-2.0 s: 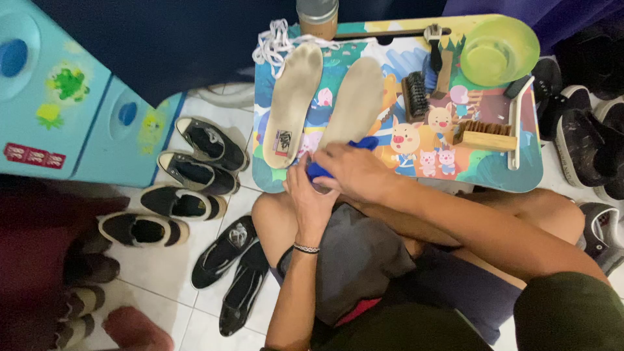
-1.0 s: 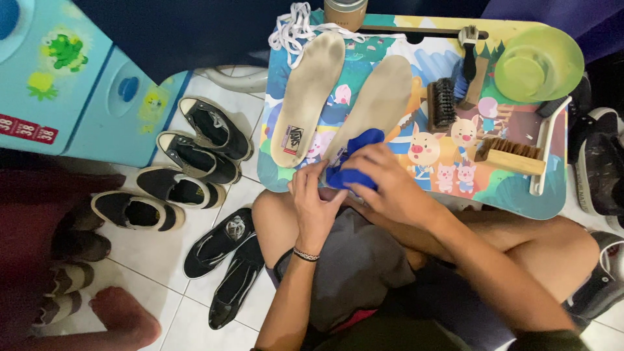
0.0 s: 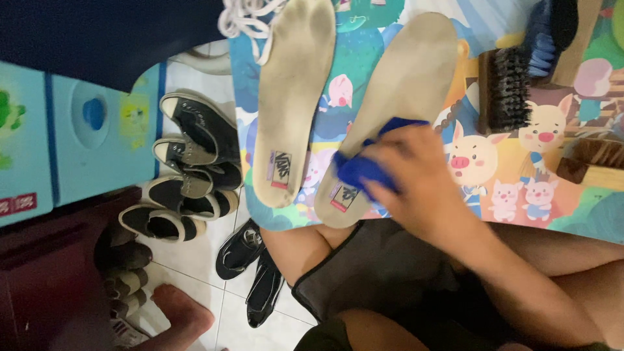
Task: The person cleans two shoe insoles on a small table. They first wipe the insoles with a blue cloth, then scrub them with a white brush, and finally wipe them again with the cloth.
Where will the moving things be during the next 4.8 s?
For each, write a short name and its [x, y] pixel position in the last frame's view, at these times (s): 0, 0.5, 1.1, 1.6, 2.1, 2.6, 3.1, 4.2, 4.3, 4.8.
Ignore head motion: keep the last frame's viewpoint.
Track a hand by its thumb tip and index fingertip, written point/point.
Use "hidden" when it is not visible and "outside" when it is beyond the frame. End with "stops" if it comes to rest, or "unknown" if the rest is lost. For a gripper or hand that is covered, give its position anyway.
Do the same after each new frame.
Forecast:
clean beige insole with purple underside: [395, 107] [395, 107] [395, 107] [402, 108] [396, 106] [390, 112] [381, 120] [338, 115] [326, 124] [295, 137]
blue cloth: [372, 161] [393, 166] [340, 191] [339, 177] [366, 148] [342, 221] [357, 274] [518, 154] [513, 154] [453, 149]
right hand: [365, 175]/[366, 149] [383, 168]/[386, 144] [340, 209]/[340, 160] [353, 202]/[345, 182] [368, 160]/[373, 146] [339, 206]/[338, 180] [340, 221]/[342, 204] [424, 105]/[447, 65] [395, 103]/[419, 59] [364, 141]/[357, 102]

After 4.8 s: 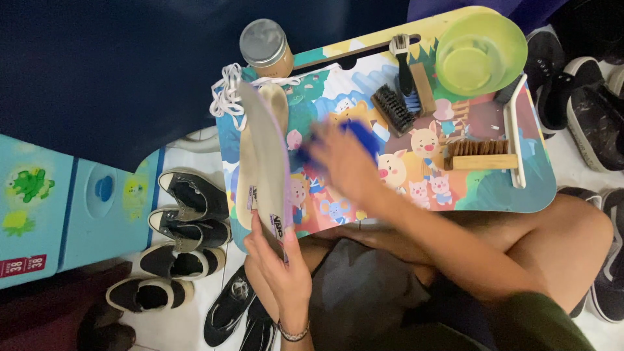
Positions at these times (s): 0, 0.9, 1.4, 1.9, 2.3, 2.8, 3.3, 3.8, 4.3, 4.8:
clean beige insole with purple underside: [269, 171] [321, 179] [311, 191] [325, 211] [342, 233] [342, 247] [334, 254] [315, 235] [318, 240] [316, 273]
blue cloth: [343, 144] [358, 191] [358, 191] [382, 192] [417, 182] [348, 170] [365, 208] [332, 298] stops
left hand: [287, 235]/[254, 216] [329, 242]/[273, 234] [303, 264]/[293, 229] [285, 270]/[312, 274] [288, 284]/[311, 295] [285, 297]/[314, 304] [281, 304]/[311, 282] [279, 305]/[297, 291] [279, 297]/[316, 290] [293, 325]/[332, 323]
right hand: [319, 176]/[307, 149] [345, 172]/[344, 172] [348, 206]/[339, 173] [385, 157]/[386, 161] [438, 145]/[413, 139] [341, 183]/[354, 157] [382, 179]/[365, 160] [321, 295]/[309, 227] [316, 303]/[310, 253] [326, 300]/[323, 273]

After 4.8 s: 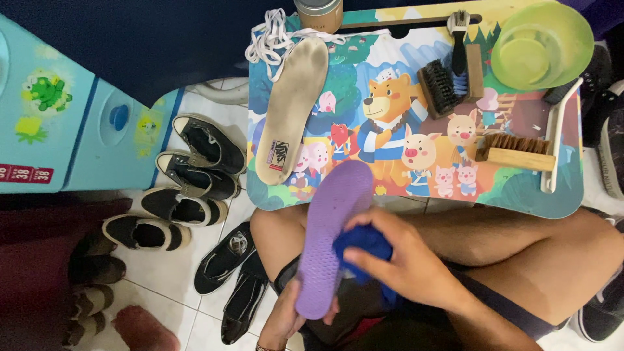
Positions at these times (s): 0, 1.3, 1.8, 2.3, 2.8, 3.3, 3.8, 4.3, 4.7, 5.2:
clean beige insole with purple underside: [330, 234] [340, 246] [339, 238] [354, 220] [361, 201] [364, 177] [370, 188] [362, 192] [352, 184] [376, 179]
blue cloth: [365, 252] [338, 183] [349, 176] [402, 259] [408, 266] [410, 229] [412, 229] [411, 227] [409, 227] [415, 235]
left hand: [296, 280]/[332, 285] [328, 268]/[339, 252] [327, 272]/[337, 253] [334, 289]/[341, 273] [340, 274]/[343, 252] [333, 245]/[291, 209] [342, 245]/[311, 215] [339, 251]/[305, 223] [338, 255]/[301, 218] [344, 229]/[343, 227]
right hand: [347, 255]/[346, 230] [321, 206]/[316, 195] [348, 210]/[338, 195] [384, 247]/[364, 204] [388, 254]/[374, 206] [394, 195]/[382, 182] [397, 192]/[385, 182] [392, 192]/[386, 187] [403, 182]/[389, 188] [414, 195]/[394, 182]

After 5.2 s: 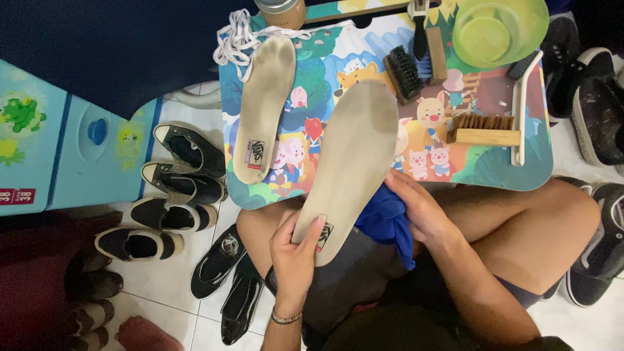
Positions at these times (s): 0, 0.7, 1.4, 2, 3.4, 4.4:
clean beige insole with purple underside: [348, 168] [354, 155] [342, 169] [345, 184] [367, 201] [367, 206]
blue cloth: [387, 217] [391, 218] [383, 215] [396, 198] [386, 133] [375, 137]
left hand: [321, 219]/[321, 217] [317, 210]/[321, 202] [311, 225]/[301, 207] [313, 230]/[307, 213] [339, 227]/[337, 212] [340, 230]/[340, 217]
right hand: [387, 179]/[369, 169] [394, 178]/[369, 167] [391, 186]/[380, 166] [404, 184]/[415, 171] [380, 161]/[380, 146] [367, 166]/[378, 146]

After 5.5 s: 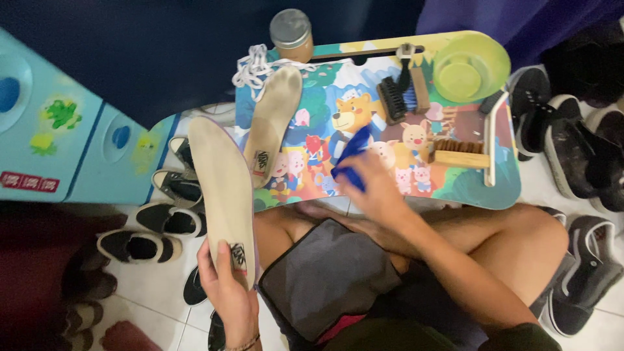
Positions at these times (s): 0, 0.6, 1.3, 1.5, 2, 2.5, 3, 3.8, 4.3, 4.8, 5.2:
clean beige insole with purple underside: [226, 200] [212, 186] [225, 140] [232, 143] [260, 150] [258, 147] [262, 137] [263, 139] [261, 141] stops
stained beige insole with dark toe marks: [272, 125] [272, 125] [272, 125] [272, 125] [311, 134] [316, 138] [319, 136] [327, 127] stops
blue cloth: [351, 159] [307, 142] [309, 141] [307, 138] [346, 148] [354, 153] [353, 155] [357, 134] [278, 156] [281, 113] [279, 110]
left hand: [221, 245]/[214, 234] [202, 224]/[198, 215] [213, 170]/[208, 161] [226, 172]/[220, 163] [256, 187]/[247, 177] [254, 185]/[244, 173] [272, 178]/[257, 160] [275, 185]/[245, 166] [272, 184]/[244, 167] [274, 189]/[246, 168] [274, 190]/[245, 168]
right hand: [340, 179]/[342, 167] [299, 168]/[283, 137] [306, 169]/[300, 153] [288, 158]/[298, 150] [328, 159]/[337, 154] [336, 163]/[342, 158] [336, 163]/[340, 152] [339, 135]/[341, 119] [273, 168]/[265, 163] [277, 122]/[271, 102] [280, 121]/[276, 99]

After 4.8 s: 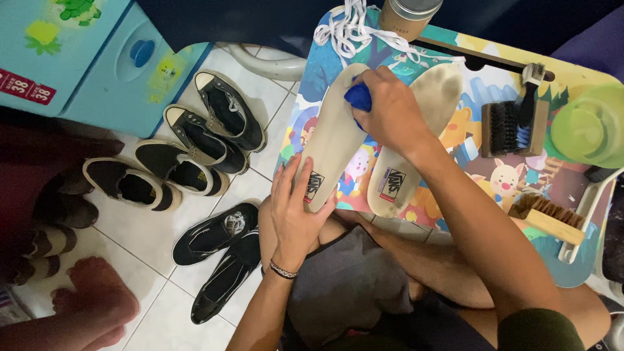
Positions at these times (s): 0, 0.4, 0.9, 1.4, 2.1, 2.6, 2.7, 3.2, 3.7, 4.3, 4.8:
clean beige insole with purple underside: [335, 137] [333, 135] [334, 135] [335, 141] [339, 133] [341, 137] [342, 137] [345, 137] [347, 138] [350, 140] [351, 129]
blue cloth: [359, 98] [355, 91] [335, 129] [335, 132] [328, 152] [386, 168] [445, 170] [462, 183] stops
white long-handled brush: [587, 205] [587, 205] [587, 205] [587, 205] [587, 205] [587, 205] [587, 205] [597, 206] outside [611, 140] [609, 142]
left hand: [331, 192]/[310, 160] [330, 192]/[308, 159] [331, 193]/[304, 158] [331, 196]/[305, 157] [333, 197]/[306, 159] [333, 199]/[308, 159] [337, 196]/[309, 160] [343, 195]/[314, 160] [343, 194]/[315, 159] [348, 196]/[317, 160] [340, 183]/[312, 147]
right hand: [355, 110]/[356, 82] [354, 107]/[361, 79] [333, 138]/[341, 128] [325, 140]/[332, 135] [333, 154]/[331, 148] [376, 176]/[376, 149] [431, 173]/[439, 150] [544, 176]/[563, 163] outside outside outside

